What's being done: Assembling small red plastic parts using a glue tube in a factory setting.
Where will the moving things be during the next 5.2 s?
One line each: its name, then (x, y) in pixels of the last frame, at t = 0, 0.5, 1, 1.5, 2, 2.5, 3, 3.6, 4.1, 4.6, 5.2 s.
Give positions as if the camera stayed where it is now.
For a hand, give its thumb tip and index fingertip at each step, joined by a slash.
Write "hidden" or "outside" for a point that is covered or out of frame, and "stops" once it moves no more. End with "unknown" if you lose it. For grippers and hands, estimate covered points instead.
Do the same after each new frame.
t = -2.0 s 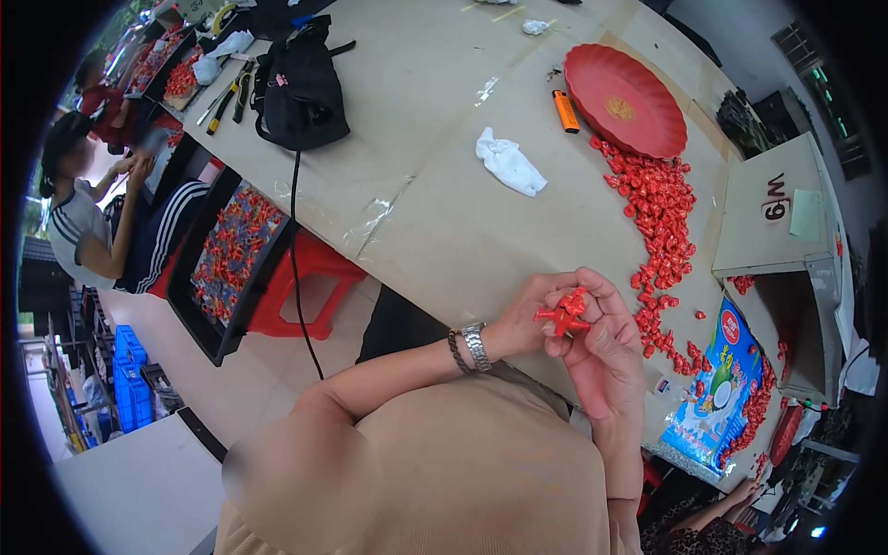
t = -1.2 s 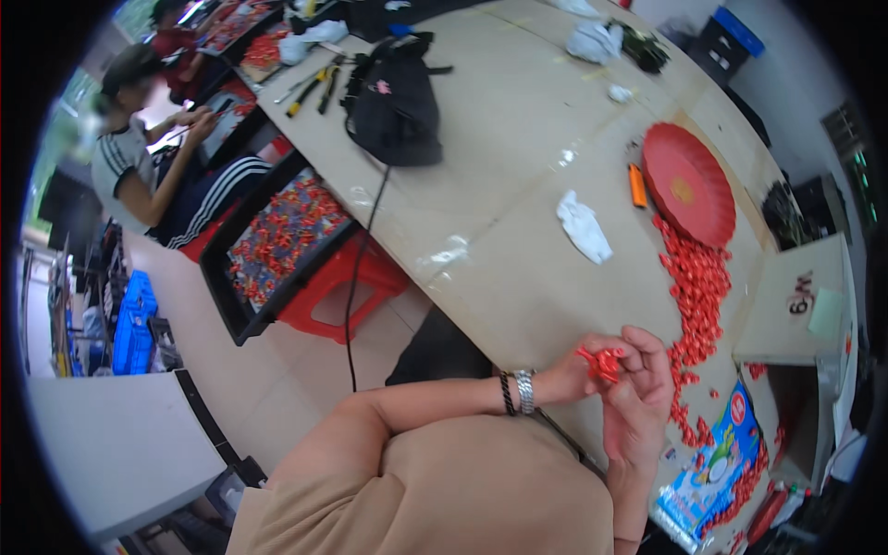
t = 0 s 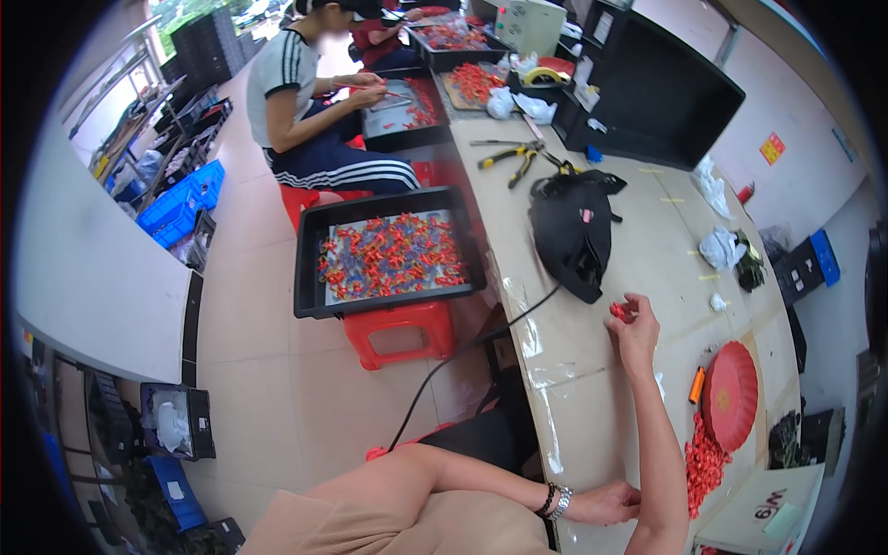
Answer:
small white glue bottle with orange nozzle: outside outside outside outside outside outside outside outside outside (667, 541) (656, 554)
handful of small red plastic parts: hidden hidden (612, 504) (623, 517) (637, 519) (640, 554) (639, 533) (635, 503) (617, 510) stops
left hand: (642, 509)/(638, 514) (639, 504)/(630, 514) (635, 490)/(623, 511) (641, 504)/(625, 520) (649, 513)/(644, 520) outside/(637, 554) outside (667, 469)/(662, 487) (633, 499)/(634, 502) (628, 507)/(639, 502) (631, 498)/(630, 513)
right hand: (614, 320)/(626, 298) (715, 336)/(734, 307) outside outside outside outside outside outside outside/(664, 540) (655, 537)/(684, 526) outside

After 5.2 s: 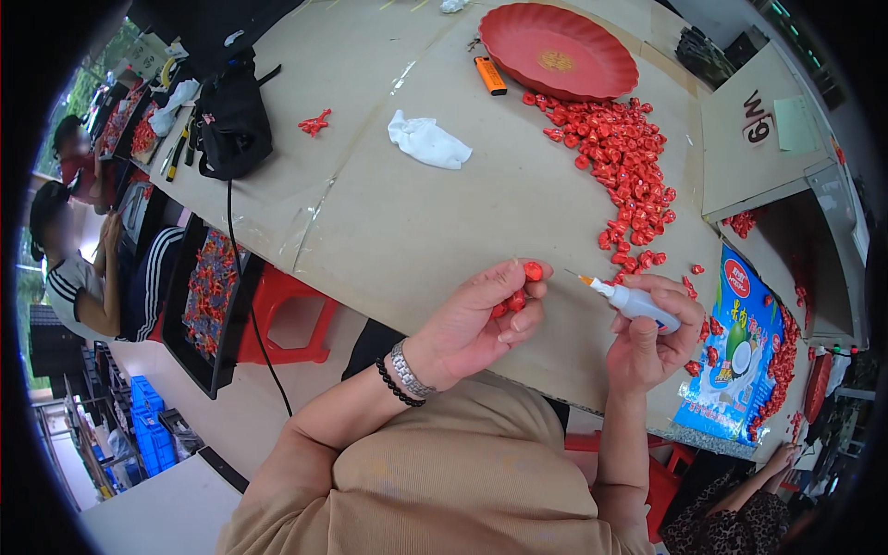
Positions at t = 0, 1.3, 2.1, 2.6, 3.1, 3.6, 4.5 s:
small white glue bottle with orange nozzle: (635, 304) (607, 305) (614, 304) (614, 305) (617, 305) (622, 305) (623, 297)
handful of small red plastic parts: (522, 286) (534, 296) (543, 284) (546, 287) (541, 285) (534, 281) (534, 281)
left hand: (514, 259)/(541, 277) (522, 262)/(542, 303) (532, 274)/(550, 280) (537, 282)/(551, 280) (543, 288)/(547, 274) (541, 287)/(539, 270) (541, 292)/(534, 270)
right hand: (643, 319)/(658, 296) (598, 321)/(621, 312) (611, 330)/(634, 318) (607, 327)/(628, 316) (615, 328)/(633, 315) (624, 326)/(642, 312) (634, 304)/(642, 292)

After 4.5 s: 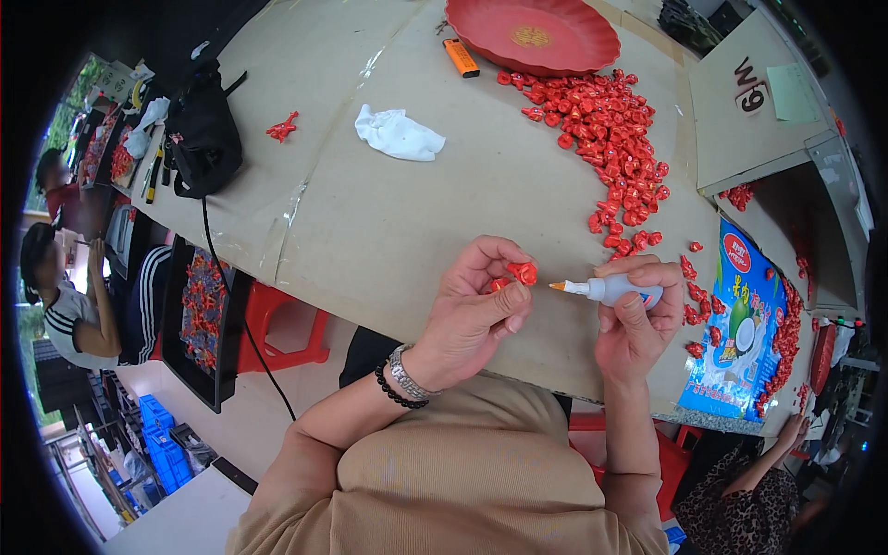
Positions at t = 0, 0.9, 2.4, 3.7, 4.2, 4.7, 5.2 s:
small white glue bottle with orange nozzle: (616, 290) (623, 284) (619, 284) (708, 265) (641, 287) (646, 301) (611, 305)
handful of small red plastic parts: (520, 275) (531, 279) (529, 281) (522, 277) (521, 278) (526, 290) (527, 299)
small red plastic piece: hidden hidden hidden hidden hidden (602, 289) (561, 302)
left hand: (528, 287)/(520, 263) (524, 279)/(532, 272) (524, 283)/(531, 272) (511, 275)/(524, 269) (510, 278)/(524, 269) (528, 297)/(530, 277) (539, 312)/(535, 287)
right hand: (629, 294)/(638, 280) (640, 286)/(645, 271) (635, 283)/(639, 269) (699, 276)/(711, 248) (623, 276)/(632, 266) (601, 293)/(609, 284) (564, 302)/(576, 290)

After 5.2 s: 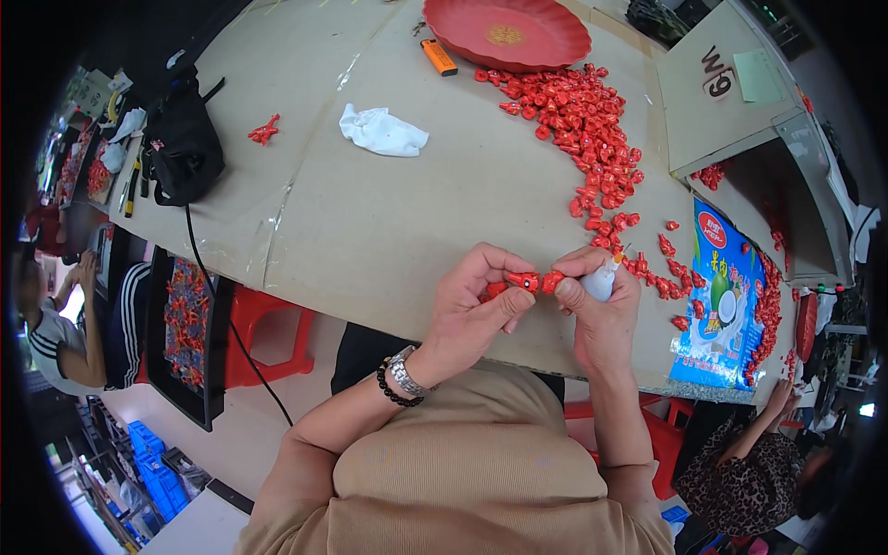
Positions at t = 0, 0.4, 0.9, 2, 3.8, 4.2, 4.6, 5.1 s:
handful of small red plastic parts: (519, 282) (519, 289) (511, 290) (540, 293) stops
left hand: (532, 293)/(525, 271) (532, 299)/(526, 281) (530, 300)/(524, 291) (551, 301)/(540, 298) (553, 302)/(542, 299) (555, 304)/(548, 299) (558, 306)/(556, 297) (558, 306)/(557, 296)

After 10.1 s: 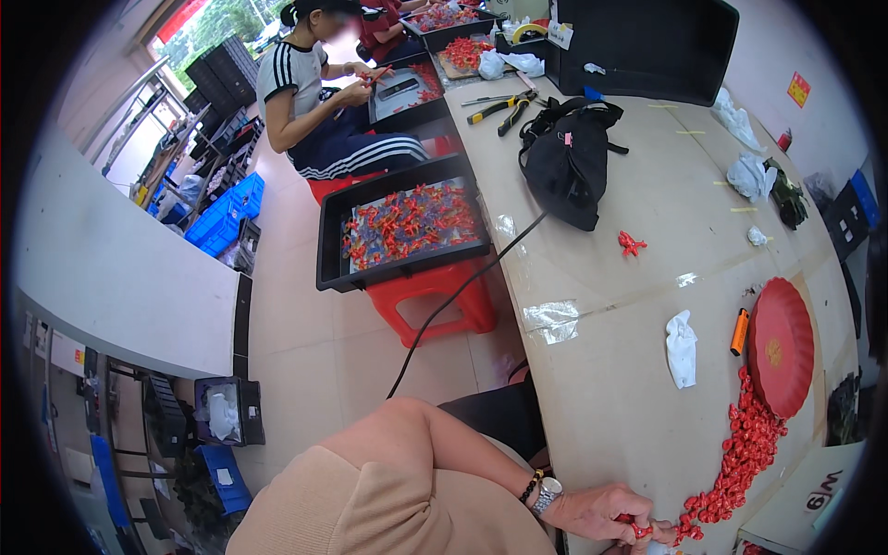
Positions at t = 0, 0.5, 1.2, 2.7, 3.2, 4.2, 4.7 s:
small white glue bottle with orange nozzle: (659, 548) (657, 551) (650, 548) (636, 550) (627, 552) stops
left hand: (628, 539)/(629, 527) (634, 540)/(631, 529) (619, 531)/(631, 523) (636, 512)/(635, 513) stops
right hand: (644, 532)/(651, 534) (638, 535)/(645, 540) (640, 528)/(643, 531) (629, 524)/(641, 524) (626, 523)/(639, 524) (621, 522)/(631, 528) (622, 522)/(631, 529)

